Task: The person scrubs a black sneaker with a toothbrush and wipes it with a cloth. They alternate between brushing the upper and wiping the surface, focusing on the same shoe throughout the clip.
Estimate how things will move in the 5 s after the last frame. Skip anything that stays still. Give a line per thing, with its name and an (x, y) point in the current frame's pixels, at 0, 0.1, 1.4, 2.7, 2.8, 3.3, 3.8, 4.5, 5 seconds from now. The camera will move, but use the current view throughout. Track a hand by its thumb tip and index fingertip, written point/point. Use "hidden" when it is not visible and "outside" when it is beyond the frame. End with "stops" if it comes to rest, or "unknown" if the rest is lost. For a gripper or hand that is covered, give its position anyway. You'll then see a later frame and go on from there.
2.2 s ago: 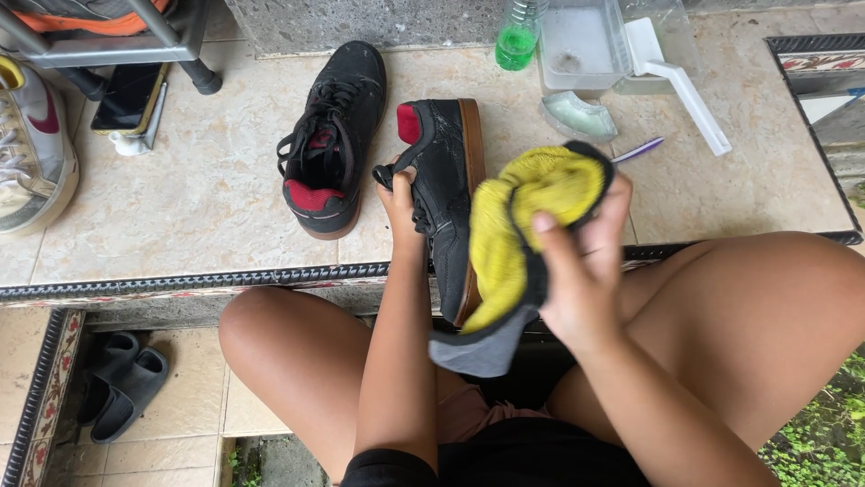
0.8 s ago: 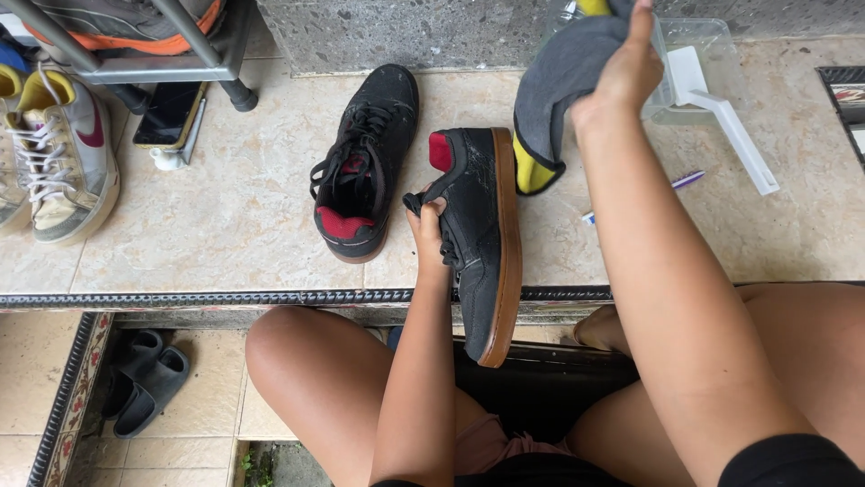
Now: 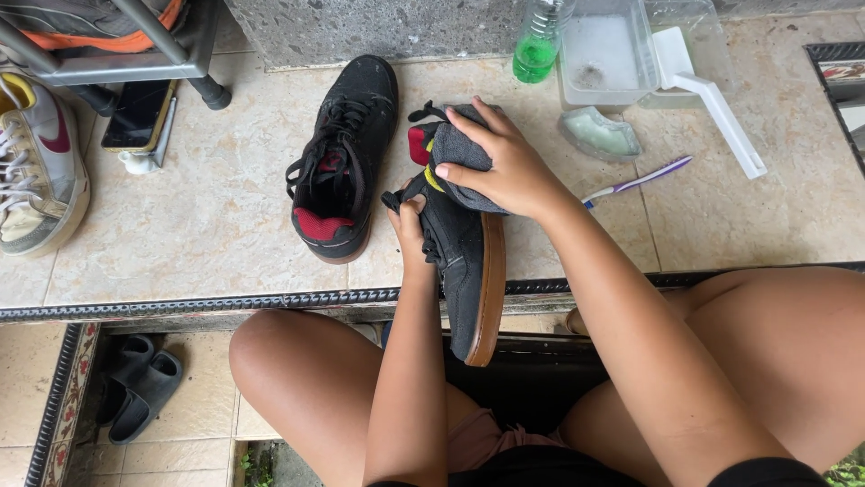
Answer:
black sneaker with gum sole and red lining: (464, 241) (467, 241) (455, 237) (461, 247) (462, 245) (459, 183) (456, 198) stops
yellow and grey cloth: (466, 156) (473, 159) (505, 240) (541, 181) (543, 176) (567, 130) (567, 130) (543, 155) (534, 149)
left hand: (422, 195)/(412, 194) (424, 195)/(414, 196) (416, 197)/(410, 199) (423, 210)/(417, 194) (423, 204)/(418, 192) (412, 158)/(416, 148) (409, 162)/(412, 154) (407, 162)/(414, 147) (414, 161)/(420, 152)
right hand: (440, 170)/(447, 112) (449, 177)/(454, 129) (490, 230)/(495, 216) (528, 209)/(550, 184) (536, 211)/(537, 204) (513, 235)/(483, 201) (545, 202)/(546, 182) (540, 206)/(550, 199) (526, 195)/(508, 188)

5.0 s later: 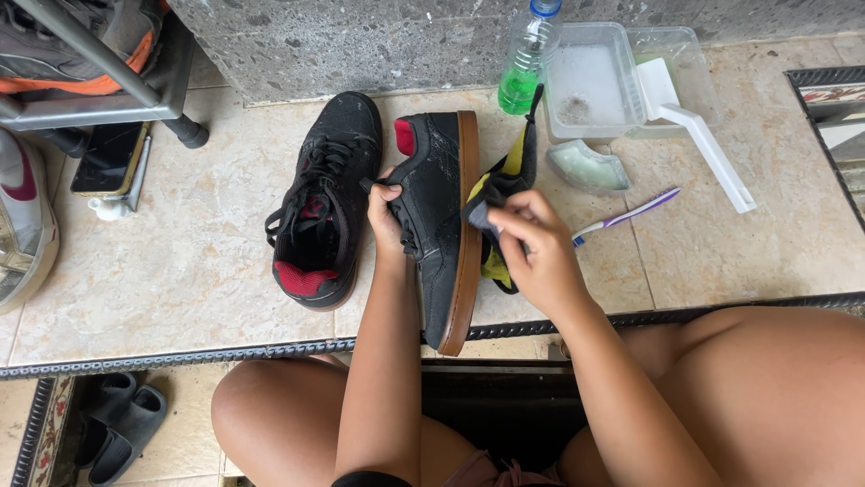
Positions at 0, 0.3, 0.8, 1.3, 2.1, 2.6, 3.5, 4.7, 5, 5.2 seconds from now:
black sneaker with gum sole and red lining: (439, 226) (441, 230) (446, 232) (444, 231) (459, 222) (467, 223) (550, 171) (469, 214) stops
yellow and grey cloth: (503, 203) (505, 210) (506, 213) (514, 210) (545, 216) stops
purple and white toothbrush: (623, 216) (623, 216) (623, 216) (623, 216) (623, 216) (623, 216) (623, 216) (665, 203) (668, 168) (670, 178)
left hand: (394, 189)/(400, 181) (395, 189)/(397, 180) (404, 190)/(403, 177) (399, 190)/(400, 174) (423, 186)/(422, 171) (459, 182)/(437, 193) (553, 278)/(527, 192) (436, 265)/(434, 258) (452, 276)/(453, 250) (463, 261)/(459, 229)
right hand: (505, 226)/(486, 219) (523, 229)/(500, 228) (526, 231)/(500, 226) (527, 240)/(516, 213) (617, 206)/(636, 205) (526, 235)/(512, 213) (582, 179)/(577, 178) (669, 190)/(679, 176) (693, 164)/(705, 163) (683, 171)/(705, 178)

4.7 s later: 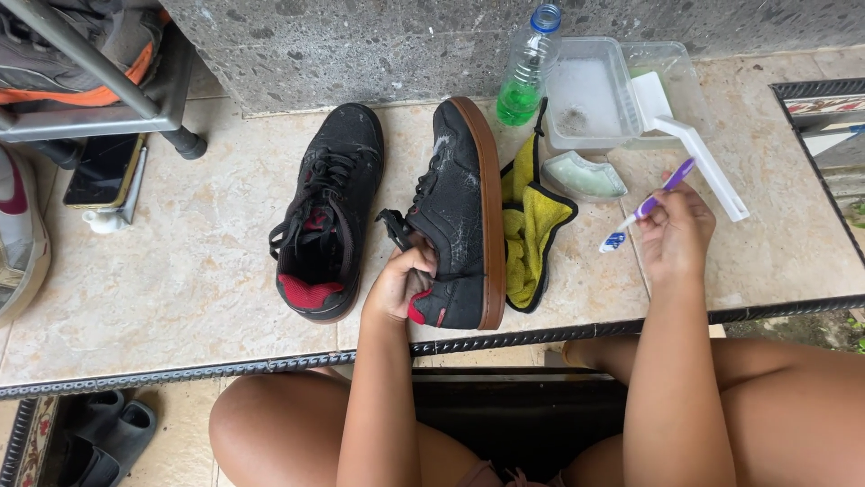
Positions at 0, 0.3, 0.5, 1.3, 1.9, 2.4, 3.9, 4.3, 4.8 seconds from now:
purple and white toothbrush: (649, 204) (651, 171) (654, 180) (660, 185) (654, 186) (658, 182) (570, 212) (556, 220) (546, 214)
left hand: (427, 266)/(425, 260) (443, 277)/(444, 252) (453, 262)/(450, 231) (443, 256)/(438, 239) (438, 250)/(434, 254) (434, 248)/(433, 243) (414, 248)/(424, 244) (416, 239)/(421, 242) (422, 227)/(423, 233)
right hand: (653, 192)/(662, 178) (675, 166)/(687, 166) (665, 174)/(687, 181) (666, 176)/(690, 183) (665, 188)/(685, 187) (667, 184)/(690, 176) (582, 214)/(599, 207) (569, 221)/(588, 213) (562, 212)/(579, 206)

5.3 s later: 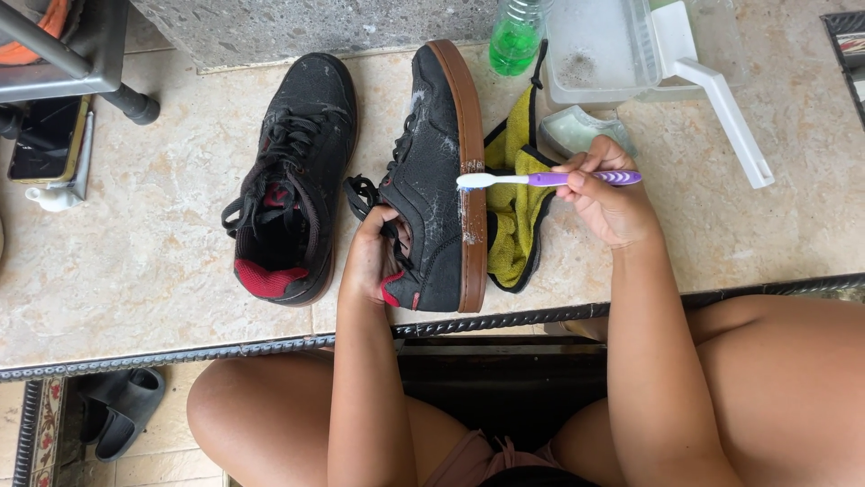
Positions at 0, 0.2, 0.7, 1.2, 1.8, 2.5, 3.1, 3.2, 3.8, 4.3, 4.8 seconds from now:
purple and white toothbrush: (549, 180) (549, 180) (554, 190) (549, 220) (552, 177) (552, 196) (549, 168) (548, 178) (548, 165) (545, 175) (630, 123)
left hand: (398, 208)/(408, 213) (399, 212)/(409, 213) (408, 209)/(409, 216) (406, 203)/(406, 213) (412, 203)/(407, 212) (403, 207)/(401, 219) (398, 211)/(397, 227) (397, 209)/(395, 225) (402, 196)/(403, 216) (402, 196)/(405, 222) (402, 202)/(400, 226)
right hand: (569, 178)/(589, 173) (571, 178)/(589, 173) (576, 190)/(601, 179) (570, 209)/(589, 199) (574, 177)/(596, 171) (571, 187)/(595, 179) (572, 163)/(596, 163) (570, 167)/(594, 165) (574, 154)/(594, 155) (564, 160)/(587, 162) (664, 124)/(675, 131)

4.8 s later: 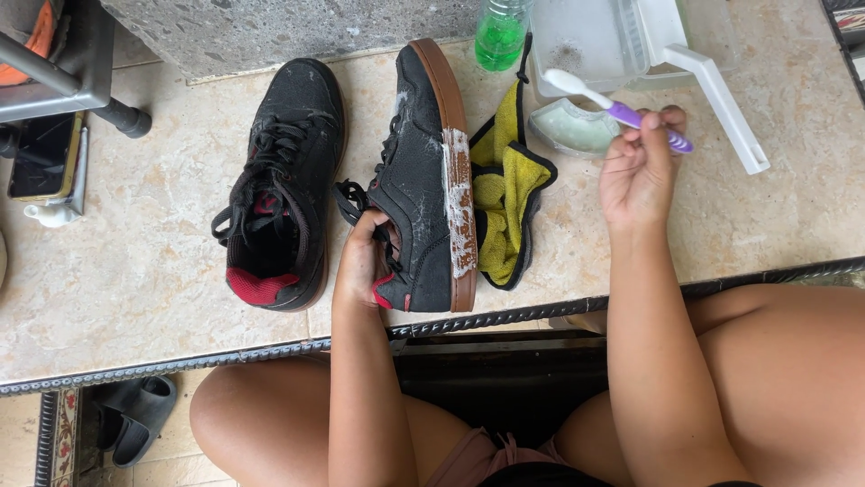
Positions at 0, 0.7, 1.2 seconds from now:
purple and white toothbrush: (620, 112) (651, 132) (540, 140)
right hand: (655, 113)/(666, 118) (680, 122)/(696, 133) (572, 136)/(588, 138)

